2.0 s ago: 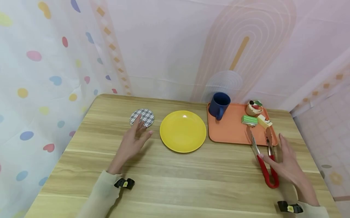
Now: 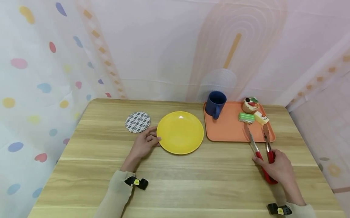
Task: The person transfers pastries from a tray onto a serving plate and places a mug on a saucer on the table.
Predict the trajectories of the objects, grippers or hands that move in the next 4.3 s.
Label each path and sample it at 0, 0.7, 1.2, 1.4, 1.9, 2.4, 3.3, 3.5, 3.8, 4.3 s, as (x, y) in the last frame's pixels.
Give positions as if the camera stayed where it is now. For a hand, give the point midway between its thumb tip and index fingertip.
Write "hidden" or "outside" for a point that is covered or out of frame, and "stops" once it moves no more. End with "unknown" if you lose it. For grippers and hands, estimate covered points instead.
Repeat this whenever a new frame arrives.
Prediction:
metal tongs with red handles: (264, 153) (267, 148) (272, 145) (274, 144) (278, 140) (280, 138) (279, 136) stops
right hand: (253, 155) (257, 153) (263, 148) (264, 146) (269, 141) (270, 138) stops

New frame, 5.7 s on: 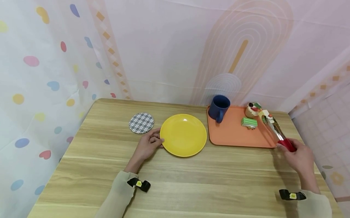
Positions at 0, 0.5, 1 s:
metal tongs with red handles: (281, 139) (277, 137) (269, 137)
pale yellow cake slice: (266, 117) (261, 115) (252, 113)
right hand: (273, 142) (268, 141) (261, 140)

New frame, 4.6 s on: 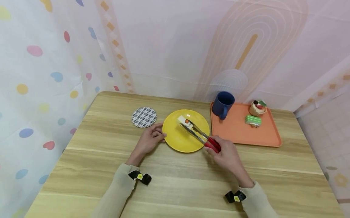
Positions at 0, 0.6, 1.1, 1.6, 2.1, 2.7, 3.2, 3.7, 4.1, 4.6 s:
metal tongs with red handles: (207, 140) (201, 146) (202, 148) (203, 146) (207, 143) (215, 138) (221, 135) (230, 133) (236, 131) (246, 129)
pale yellow cake slice: (185, 122) (179, 133) (177, 134) stops
right hand: (198, 142) (193, 149) (192, 150) (194, 151) (198, 145) (204, 141) (210, 139) (218, 136) (225, 132) (235, 129)

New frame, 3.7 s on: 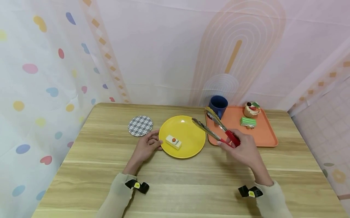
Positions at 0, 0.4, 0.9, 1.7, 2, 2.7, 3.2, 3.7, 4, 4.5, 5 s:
metal tongs with red handles: (224, 136) (231, 133) (240, 130) (254, 128) (259, 130) (265, 133) (269, 134) (271, 137) (272, 139) (270, 140) (267, 140)
right hand: (213, 139) (219, 135) (229, 131) (245, 130) (249, 130) (254, 133) (258, 135) (260, 137) (262, 139) (259, 140) (256, 140)

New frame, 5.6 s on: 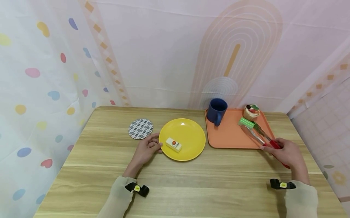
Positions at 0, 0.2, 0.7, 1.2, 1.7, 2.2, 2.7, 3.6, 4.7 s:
metal tongs with red handles: (269, 142) (268, 142) (265, 141) (261, 140) (262, 140) (263, 139) (263, 137) (259, 134) (247, 135)
green layered cake slice: (247, 124) (247, 122) (246, 121) (245, 121) (245, 120) (245, 118) (244, 115) (239, 111) (225, 112)
right hand: (258, 144) (258, 144) (254, 144) (250, 143) (251, 142) (251, 140) (251, 137) (248, 135) (236, 136)

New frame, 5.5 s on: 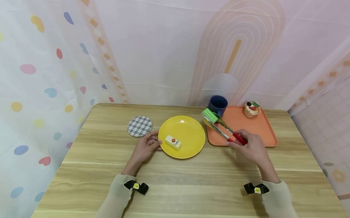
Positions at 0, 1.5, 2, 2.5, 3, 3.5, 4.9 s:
metal tongs with red handles: (232, 137) (220, 141) (214, 142) (212, 141) (209, 142) (209, 141) (215, 137)
green layered cake slice: (210, 116) (199, 122) (191, 126) stops
right hand: (222, 139) (209, 144) (204, 145) (201, 144) (199, 145) (200, 144) (205, 142)

